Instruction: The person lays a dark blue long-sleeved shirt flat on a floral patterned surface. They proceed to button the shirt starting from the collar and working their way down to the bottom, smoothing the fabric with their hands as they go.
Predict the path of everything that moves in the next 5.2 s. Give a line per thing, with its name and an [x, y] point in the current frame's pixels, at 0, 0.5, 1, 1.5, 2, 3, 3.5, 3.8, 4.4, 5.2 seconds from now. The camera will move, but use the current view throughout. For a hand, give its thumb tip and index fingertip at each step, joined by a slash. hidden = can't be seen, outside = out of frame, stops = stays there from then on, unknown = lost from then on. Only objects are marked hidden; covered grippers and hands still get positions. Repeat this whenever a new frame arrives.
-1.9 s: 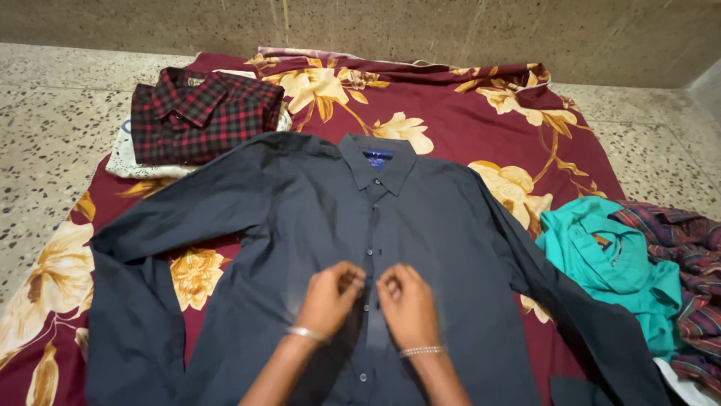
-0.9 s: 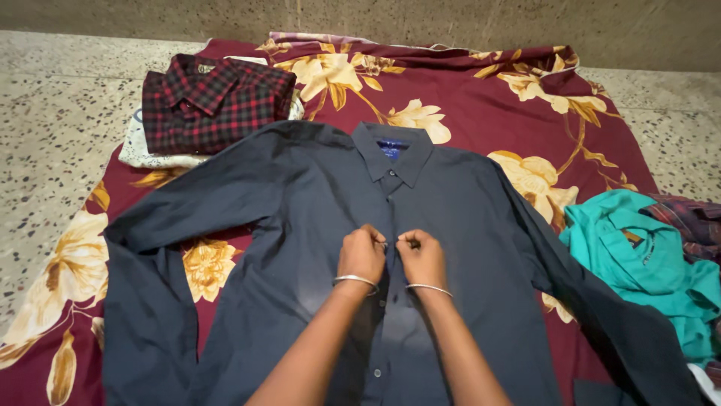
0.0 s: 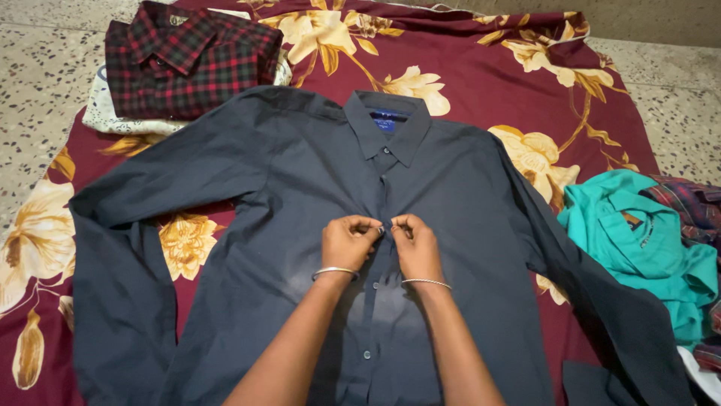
dark blue long-sleeved shirt: [375, 289] [375, 290] [375, 288] [373, 286] [375, 285] [383, 285] [380, 280] [380, 248] [381, 246] [379, 257]
left hand: [379, 227]/[379, 226] [377, 227]/[378, 224] [376, 227]/[375, 224] [376, 223]/[374, 222] [378, 228]/[370, 222] [252, 205]/[232, 206] [256, 168]/[248, 174] [254, 120]/[249, 120] [407, 302]/[383, 251] [402, 307]/[380, 255]
right hand: [394, 226]/[393, 226] [383, 231]/[385, 229] [392, 225]/[391, 227] [386, 234]/[384, 226] [388, 230]/[389, 227] [530, 259]/[545, 244] [518, 233]/[526, 234] [546, 177]/[543, 182] [442, 277]/[478, 243] [537, 374]/[515, 291]

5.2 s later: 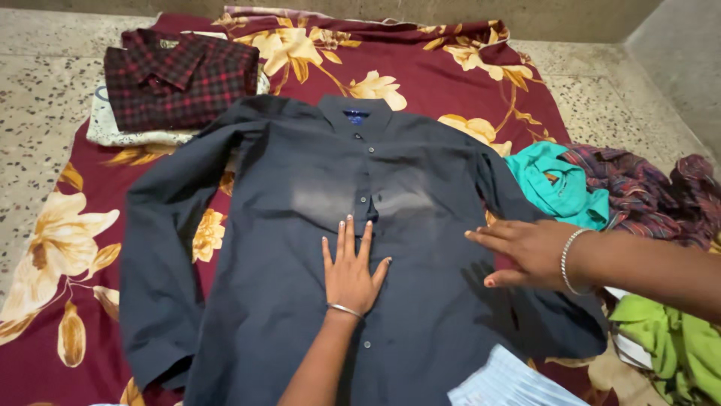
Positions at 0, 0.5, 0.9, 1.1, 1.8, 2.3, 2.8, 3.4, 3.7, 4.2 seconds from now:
dark blue long-sleeved shirt: [365, 226] [365, 226] [372, 228] [372, 233] stops
left hand: [388, 259]/[366, 220] [373, 265]/[362, 256] [383, 274]/[379, 271] [388, 263]/[382, 265] [365, 209]/[364, 204] [375, 207]/[375, 203] stops
right hand: [490, 281]/[470, 231] [374, 257]/[396, 250] [396, 272]/[403, 273] [395, 264]/[404, 272] [387, 208]/[391, 203] [383, 211]/[383, 208] [384, 206]/[387, 202] [382, 214]/[382, 209] [392, 212]/[382, 211] [378, 217]/[381, 212]

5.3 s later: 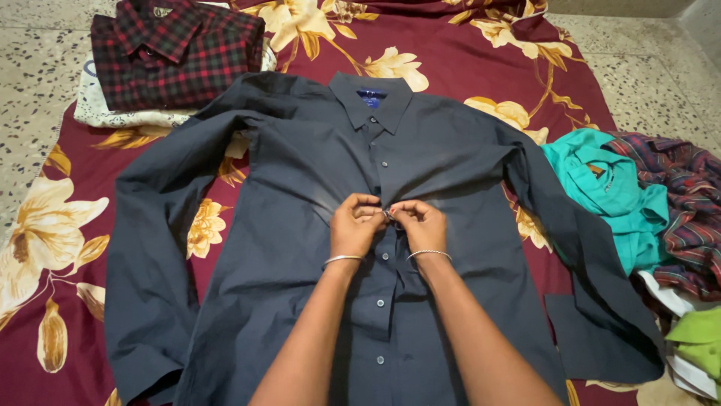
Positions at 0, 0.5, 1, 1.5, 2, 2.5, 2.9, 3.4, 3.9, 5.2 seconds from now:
dark blue long-sleeved shirt: [385, 236] [385, 237] [384, 237] [390, 231] [394, 229] [412, 246] [408, 258] [396, 247] [390, 249] [383, 226]
left hand: [383, 212]/[377, 201] [380, 211]/[364, 208] [379, 214]/[366, 212] [313, 229]/[310, 220] [258, 270]/[212, 263] [249, 272]/[259, 257] [238, 356]/[219, 315] [266, 259]/[241, 231] [255, 173]/[253, 180] [402, 294]/[383, 249]
right hand: [394, 210]/[392, 207] [388, 218]/[389, 212] [391, 215]/[390, 212] [460, 236]/[460, 223] [524, 283]/[546, 275] [613, 294]/[581, 268] [576, 334]/[597, 289] [521, 280]/[529, 259] [505, 203]/[516, 196] [406, 254]/[420, 221]

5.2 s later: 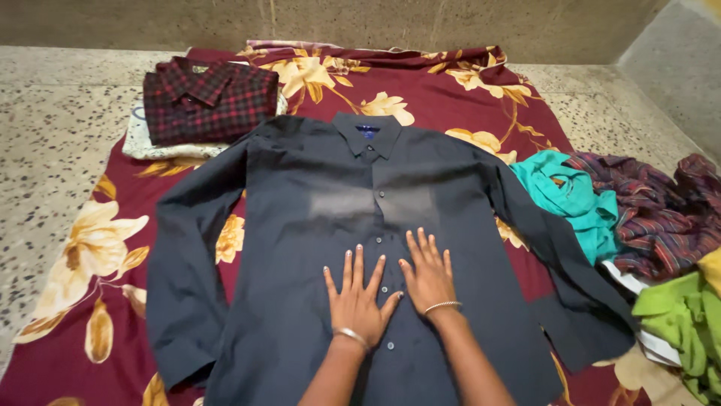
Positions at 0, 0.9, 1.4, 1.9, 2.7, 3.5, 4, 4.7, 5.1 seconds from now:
dark blue long-sleeved shirt: [380, 231] [380, 231] [380, 231] [380, 231] [380, 231] [379, 250] stops
left hand: [400, 294]/[381, 255] [396, 314]/[383, 276] [395, 315]/[383, 276] [395, 313]/[382, 274] [418, 337]/[409, 330] [407, 352]/[388, 343] [399, 343]/[392, 339] [377, 325]/[362, 293] [380, 333]/[363, 299]
right hand: [401, 262]/[412, 232] [454, 276]/[482, 255] [462, 285]/[497, 269] [471, 286]/[510, 274] [415, 296]/[444, 270] [494, 316]/[525, 299] [534, 325]/[542, 315] [446, 292]/[471, 271] [383, 322]/[408, 301]

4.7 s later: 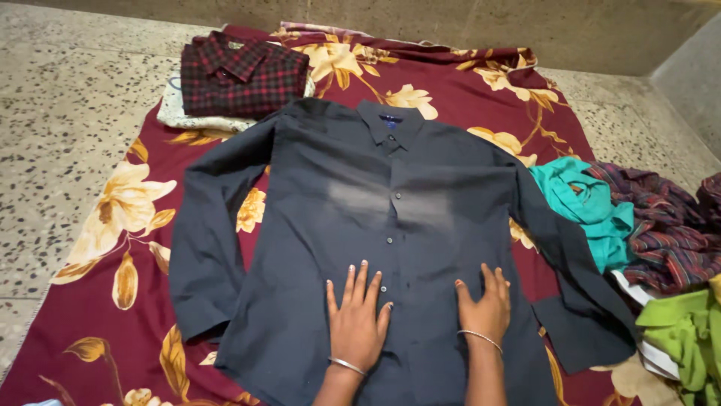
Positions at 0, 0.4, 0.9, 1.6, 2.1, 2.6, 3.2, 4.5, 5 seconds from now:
dark blue long-sleeved shirt: [391, 231] [391, 231] [389, 232] [390, 238] [388, 235] [389, 243] [387, 246] stops
left hand: [388, 305]/[376, 273] [390, 313]/[377, 280] [394, 320]/[379, 301] [390, 313]/[387, 312] [389, 302]/[390, 295] [377, 276]/[381, 256] [381, 255]/[382, 252] [383, 263]/[383, 262] [381, 264]/[383, 259]
right hand: [456, 282]/[483, 264] [393, 304]/[419, 287] [424, 285]/[427, 283] [406, 303]/[411, 298] [405, 296]/[410, 298] [391, 269]/[401, 260] [396, 261]/[402, 260] [392, 266]/[397, 265] [397, 266]/[394, 266]

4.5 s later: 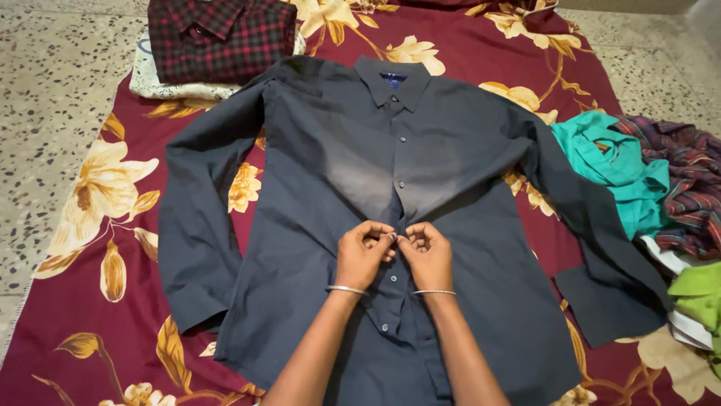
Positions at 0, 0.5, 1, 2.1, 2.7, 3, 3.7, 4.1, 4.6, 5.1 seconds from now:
left hand: [391, 234]/[391, 233] [389, 235]/[391, 230] [387, 236]/[391, 233] [391, 232]/[391, 231] [391, 233]/[393, 230] [390, 233]/[391, 230] [383, 234]/[369, 225] [383, 234]/[368, 230] [393, 248]/[392, 235] [384, 279]/[387, 275]
right hand: [400, 236]/[405, 236] [406, 237]/[402, 237] [398, 242]/[405, 234] [396, 243]/[405, 237] [396, 244]/[403, 239] [398, 243]/[403, 237] [398, 239]/[400, 233] [397, 242]/[399, 236] [409, 246]/[403, 227] [411, 280]/[422, 281]

